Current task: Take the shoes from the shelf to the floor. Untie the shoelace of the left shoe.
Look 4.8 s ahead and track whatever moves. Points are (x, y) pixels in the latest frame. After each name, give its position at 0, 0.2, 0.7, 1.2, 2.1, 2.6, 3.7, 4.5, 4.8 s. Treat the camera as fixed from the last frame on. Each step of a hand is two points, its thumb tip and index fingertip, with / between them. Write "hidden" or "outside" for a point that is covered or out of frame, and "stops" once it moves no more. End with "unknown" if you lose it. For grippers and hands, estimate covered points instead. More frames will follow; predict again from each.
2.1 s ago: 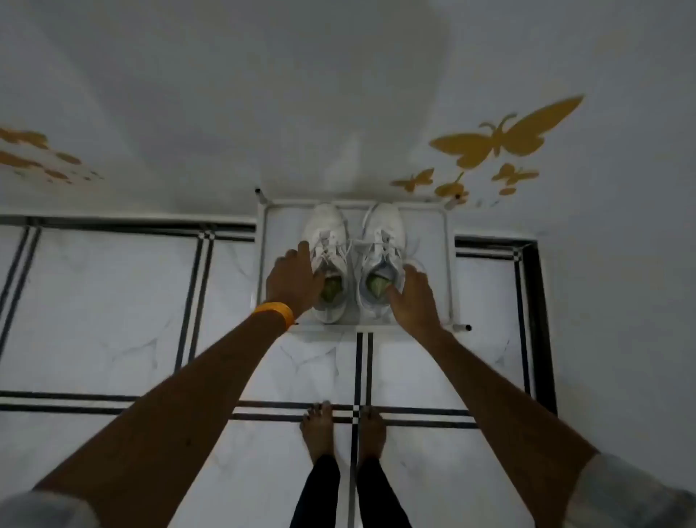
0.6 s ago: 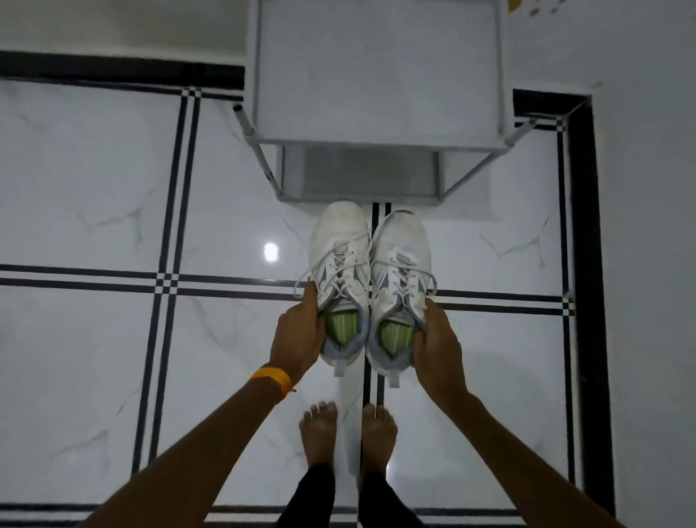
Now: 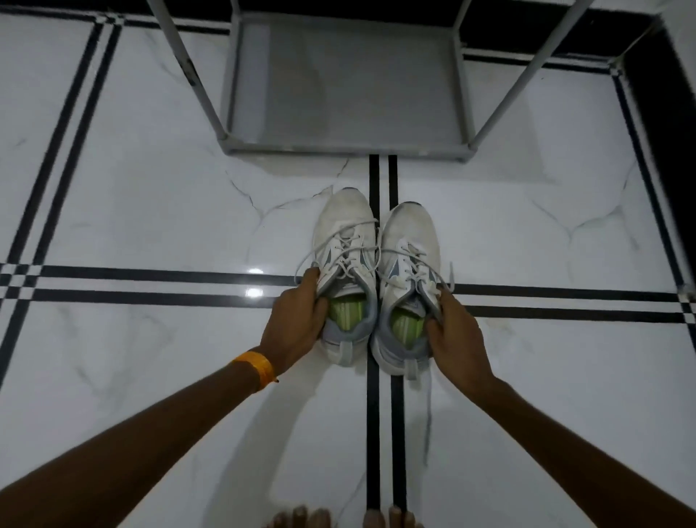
white sneaker with green insole: (346, 274) (345, 279) (344, 289) (342, 298) (343, 339) (341, 346) (342, 339) (339, 335) (340, 296)
white sneaker with green insole: (408, 287) (406, 291) (408, 305) stops
left hand: (325, 290)/(323, 267) (321, 272)/(317, 254) (330, 263)/(324, 272) (337, 281)/(312, 287) (398, 208)/(384, 181) (400, 158)/(371, 194) (399, 173)/(378, 139) (345, 162)/(352, 183) (207, 208)/(203, 197)
right hand: (428, 317)/(431, 286) (423, 284)/(436, 254) (369, 271)/(370, 280) (348, 287)/(372, 297) (360, 107)/(399, 130) (371, 190)/(372, 186) (451, 40)/(441, 33) (390, 170)/(385, 185) (515, 245)/(523, 247)

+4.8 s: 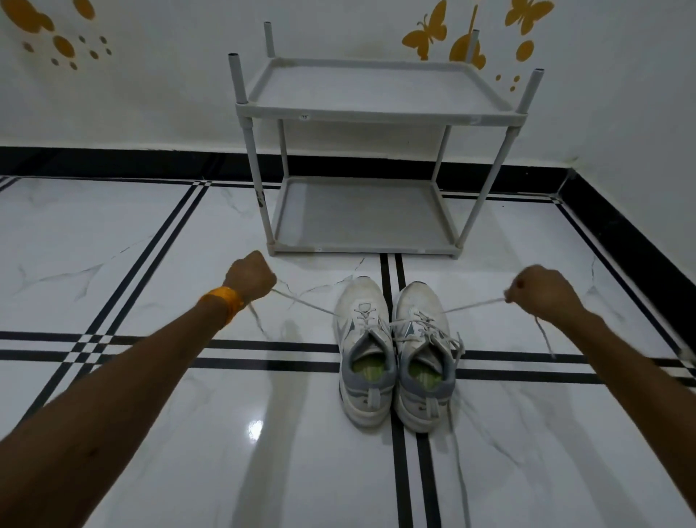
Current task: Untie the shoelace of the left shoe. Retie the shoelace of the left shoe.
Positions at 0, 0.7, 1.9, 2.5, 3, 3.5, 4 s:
left hand: (265, 274)/(261, 270) (352, 328)/(350, 330) (347, 336)/(341, 339) (360, 306)/(367, 320) (372, 309)/(375, 302) (375, 310)/(353, 302) (374, 310)/(369, 311)
right hand: (503, 299)/(512, 302) (382, 340)/(388, 343) (365, 312)/(366, 309) (371, 313)/(372, 305) (373, 325)/(367, 308) (373, 332)/(365, 309) (370, 331)/(375, 317)

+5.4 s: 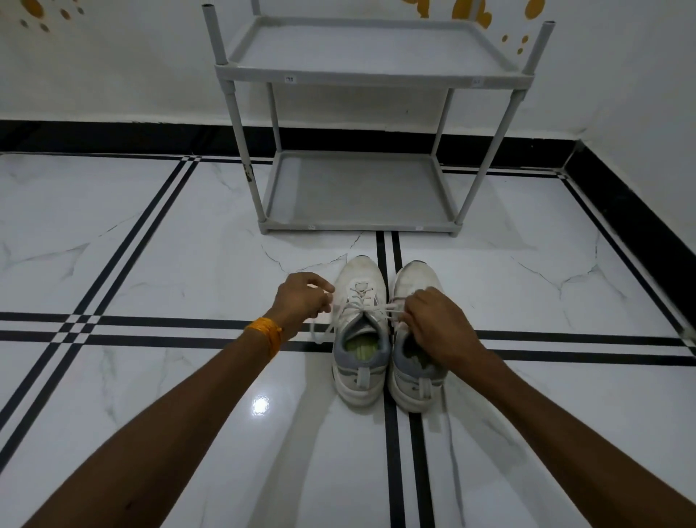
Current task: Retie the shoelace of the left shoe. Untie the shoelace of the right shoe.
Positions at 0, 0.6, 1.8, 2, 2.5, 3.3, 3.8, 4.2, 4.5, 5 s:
white sneaker with green insole: (360, 329) (361, 330) (361, 330) (360, 330) (359, 332) (296, 329) (311, 333) stops
left hand: (331, 299)/(335, 293) (327, 304)/(328, 307) (318, 309)/(311, 281) (360, 310)/(365, 295) (358, 295)/(350, 318) (286, 291)/(276, 304) (409, 316)/(406, 318) (416, 315)/(412, 326) (410, 330)/(398, 326) (389, 278)/(366, 292)
right hand: (404, 325)/(412, 321) (411, 310)/(414, 310) (387, 305)/(406, 285) (373, 332)/(375, 319) (369, 301)/(375, 319) (310, 312)/(312, 317) (443, 317)/(438, 321) (443, 325)/(444, 331) (421, 331)/(447, 333) (445, 296)/(462, 313)

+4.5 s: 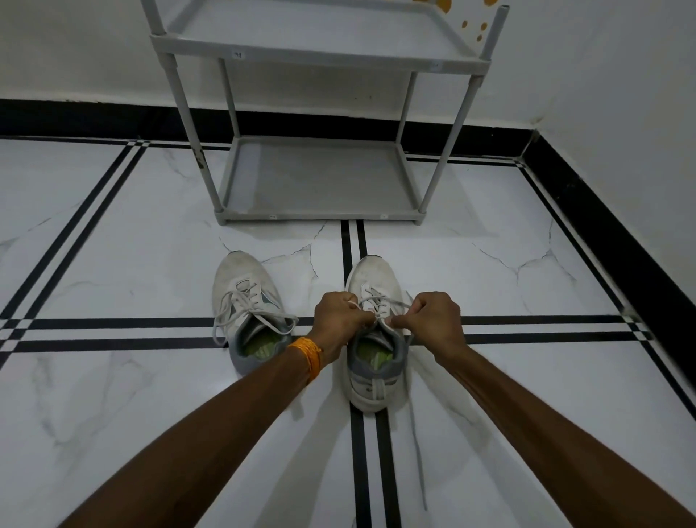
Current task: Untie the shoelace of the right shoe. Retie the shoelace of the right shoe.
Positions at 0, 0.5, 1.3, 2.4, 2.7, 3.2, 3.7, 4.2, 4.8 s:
white sneaker with green insole: (375, 332) (369, 331) (373, 339) (374, 337) (374, 335) (373, 336) (368, 332) (360, 328) (358, 328)
left hand: (374, 320)/(361, 317) (350, 268)/(326, 283) (391, 225)/(363, 233) (385, 210)/(367, 198) (389, 235)/(379, 245) (370, 200)/(379, 224) (265, 255)/(274, 243) (341, 291)/(343, 280) (338, 334)/(344, 307)
right hand: (384, 320)/(409, 322) (406, 285)/(423, 301) (384, 148)/(382, 132) (406, 171)/(398, 170) (399, 242)/(393, 237) (374, 214)/(380, 220) (476, 273)/(470, 282) (385, 310)/(390, 298) (382, 313)/(391, 322)

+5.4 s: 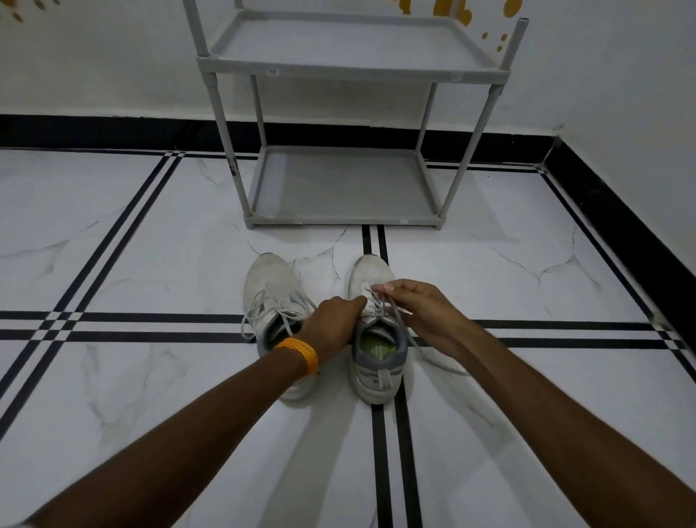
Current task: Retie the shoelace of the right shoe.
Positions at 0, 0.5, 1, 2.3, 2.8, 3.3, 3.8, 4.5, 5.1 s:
left hand: (358, 331)/(359, 313) (355, 306)/(346, 309) (358, 278)/(368, 283) (385, 290)/(387, 278) (388, 291)/(382, 291) (386, 289)/(381, 291) (381, 304)/(385, 294) (376, 302)/(380, 306) (377, 301)/(377, 295)
right hand: (385, 289)/(375, 293) (385, 291)/(381, 298) (388, 297)/(389, 295) (385, 301)/(383, 296) (384, 299)/(390, 289) (384, 301)/(394, 264) (386, 298)/(388, 276) (382, 309)/(386, 294) (393, 295)/(395, 300)

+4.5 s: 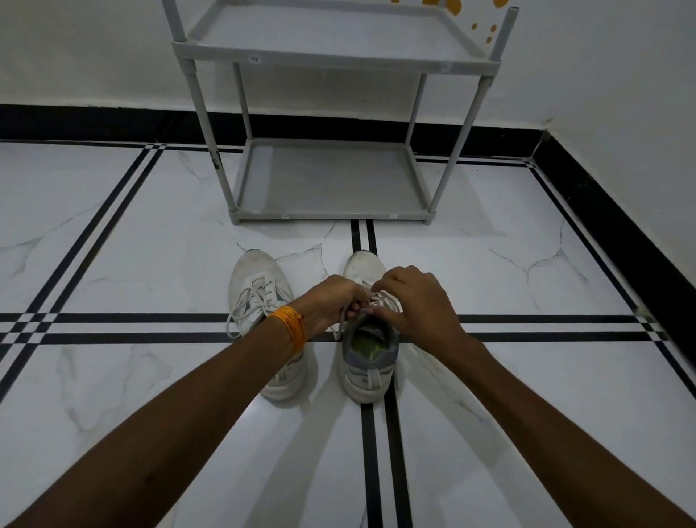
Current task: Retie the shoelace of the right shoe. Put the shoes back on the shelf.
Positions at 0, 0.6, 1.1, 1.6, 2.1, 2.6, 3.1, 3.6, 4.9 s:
white sneaker with green insole: (262, 316) (262, 316) (262, 316) (262, 316) (262, 316) (262, 316) (262, 316) (262, 316) (250, 330)
white sneaker with green insole: (369, 327) (369, 326) (369, 326) (362, 319) (363, 320) (357, 320) (356, 321) (360, 321) (353, 319)
left hand: (366, 299)/(370, 304) (366, 298)/(367, 292) (361, 290)/(352, 271) (321, 302)/(321, 283) (308, 309)/(307, 304) (298, 309)/(301, 301) (354, 309)/(356, 304) (349, 294)/(345, 310) (263, 332)/(234, 324)
right hand: (372, 306)/(375, 292) (383, 292)/(385, 297) (380, 291)/(382, 295) (416, 320)/(422, 330) (422, 324)/(426, 332) (417, 319)/(424, 327) (368, 321)/(370, 305) (370, 294)/(380, 319) (366, 330)/(370, 323)

